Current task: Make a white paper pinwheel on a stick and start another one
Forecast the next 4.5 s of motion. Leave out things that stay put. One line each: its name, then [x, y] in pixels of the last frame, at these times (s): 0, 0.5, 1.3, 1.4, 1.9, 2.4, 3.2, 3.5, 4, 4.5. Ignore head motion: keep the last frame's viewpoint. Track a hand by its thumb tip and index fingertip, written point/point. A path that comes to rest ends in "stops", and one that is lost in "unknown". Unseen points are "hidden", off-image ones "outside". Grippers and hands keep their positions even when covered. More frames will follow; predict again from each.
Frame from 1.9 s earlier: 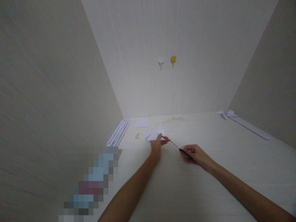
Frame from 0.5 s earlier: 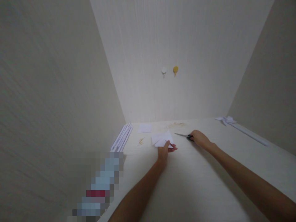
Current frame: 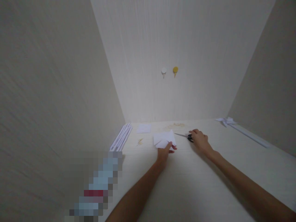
white paper square with diagonal cuts: [165, 139] [174, 143] [175, 142] [175, 143] [174, 143] [176, 146] [177, 142] stops
left hand: [172, 142]/[173, 146] [181, 148]/[181, 154] [181, 149]/[179, 153] [181, 149]/[178, 153] [180, 147]/[177, 150] unknown
right hand: [191, 138]/[188, 137] [182, 148]/[184, 155] [181, 153]/[188, 157] [181, 153]/[189, 157] [181, 152]/[185, 155] [186, 151]/[192, 155] [180, 151]/[180, 160] [179, 153]/[179, 161] [179, 156]/[181, 162] [178, 157]/[183, 161]

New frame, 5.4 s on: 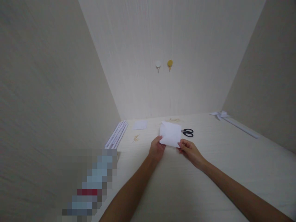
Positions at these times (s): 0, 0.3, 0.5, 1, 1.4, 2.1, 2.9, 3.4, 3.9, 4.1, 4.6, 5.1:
white paper square with diagonal cuts: [170, 134] [172, 135] [171, 139] [170, 139] [171, 137] [168, 137] [169, 136] [171, 141] [174, 143] [172, 139] stops
left hand: [163, 136]/[164, 134] [169, 141]/[169, 135] [171, 140]/[171, 135] [172, 141]/[170, 135] [174, 142]/[172, 137] [172, 141]/[171, 137] [167, 138]/[169, 137] [163, 138]/[169, 138] [172, 144]/[172, 139] [172, 142]/[172, 139] [173, 143]/[173, 142] [173, 142]/[172, 139]
right hand: [178, 143]/[179, 148] [183, 139]/[183, 144] [180, 140]/[183, 145] [182, 140]/[184, 145] [176, 144]/[177, 150] [174, 151]/[174, 152] [178, 144]/[182, 150] [179, 145]/[183, 151] [187, 136]/[186, 146] [179, 143]/[179, 149] [174, 149]/[175, 155] [173, 151]/[178, 154]

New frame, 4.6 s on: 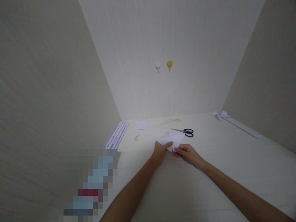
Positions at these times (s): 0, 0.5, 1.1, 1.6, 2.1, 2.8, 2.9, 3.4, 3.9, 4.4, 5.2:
right hand: [174, 149]/[175, 155] [173, 151]/[178, 155] [173, 151]/[175, 153] [178, 143]/[178, 147] [180, 141]/[178, 145] [179, 149]/[177, 149] [178, 149]/[177, 150] [178, 145]/[179, 148] [177, 145]/[178, 146] [178, 144]/[179, 146] [176, 142]/[177, 145]

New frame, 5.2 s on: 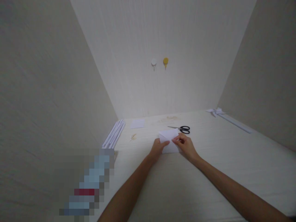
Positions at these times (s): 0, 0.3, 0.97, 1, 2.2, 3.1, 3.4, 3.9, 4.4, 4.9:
white paper square with diagonal cuts: [169, 141] [170, 141] [170, 141] [170, 141] [171, 140] [172, 146] [172, 146] [165, 139] [165, 138] [168, 140]
left hand: [170, 142]/[171, 138] [170, 142]/[171, 139] [171, 142]/[171, 139] [171, 142]/[171, 139] [171, 140]/[170, 139] [171, 146]/[169, 148] [170, 146]/[169, 148] [164, 139]/[164, 138] [164, 138]/[164, 137] [167, 140]/[167, 141]
right hand: [173, 140]/[174, 142] [173, 139]/[174, 142] [174, 139]/[174, 142] [174, 139]/[174, 142] [173, 140]/[178, 133] [174, 147]/[176, 136] [173, 146]/[176, 136] [179, 137]/[179, 135] [174, 142]/[174, 140] [173, 142]/[174, 143]

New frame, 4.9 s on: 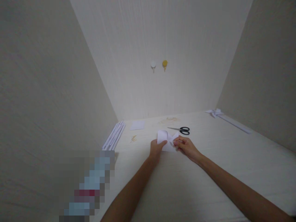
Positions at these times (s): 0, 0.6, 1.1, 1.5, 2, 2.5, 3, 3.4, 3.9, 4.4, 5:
white paper square with diagonal cuts: [168, 141] [169, 142] [170, 142] [170, 142] [170, 142] [172, 141] [172, 146] [172, 148] [171, 145] [165, 140] [168, 141]
left hand: [167, 141]/[167, 142] [169, 142]/[168, 143] [169, 142]/[168, 144] [169, 143]/[169, 143] [169, 143]/[168, 145] [171, 141]/[171, 142] [171, 145]/[171, 143] [172, 147]/[167, 138] [169, 145]/[164, 137] [164, 138]/[157, 135] [168, 140]/[161, 135]
right hand: [173, 142]/[174, 144] [171, 142]/[173, 145] [172, 142]/[173, 145] [172, 142]/[173, 145] [171, 142]/[172, 144] [174, 141]/[181, 131] [174, 144]/[178, 133] [173, 148]/[177, 134] [176, 141]/[179, 133] [171, 149]/[171, 145] [172, 141]/[172, 143]

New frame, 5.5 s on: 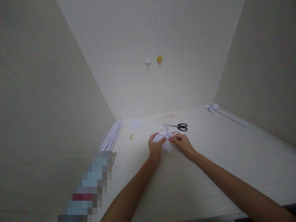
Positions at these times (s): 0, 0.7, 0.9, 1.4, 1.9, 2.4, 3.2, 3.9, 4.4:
white paper square with diagonal cuts: [166, 138] [167, 138] [167, 138] [167, 139] [168, 139] [168, 139] [171, 144] [172, 151] [162, 137]
left hand: [165, 138]/[158, 134] [166, 138]/[159, 134] [166, 138]/[159, 134] [167, 139]/[161, 134] [167, 139]/[161, 133] [167, 138]/[161, 133] [170, 143]/[164, 133] [171, 151]/[167, 136] [160, 136]/[152, 132]
right hand: [169, 139]/[170, 140] [169, 138]/[172, 142] [169, 138]/[172, 142] [169, 138]/[172, 142] [169, 138]/[172, 142] [169, 139]/[173, 142] [173, 143]/[176, 135] [174, 151]/[172, 138] [174, 139]/[176, 137]

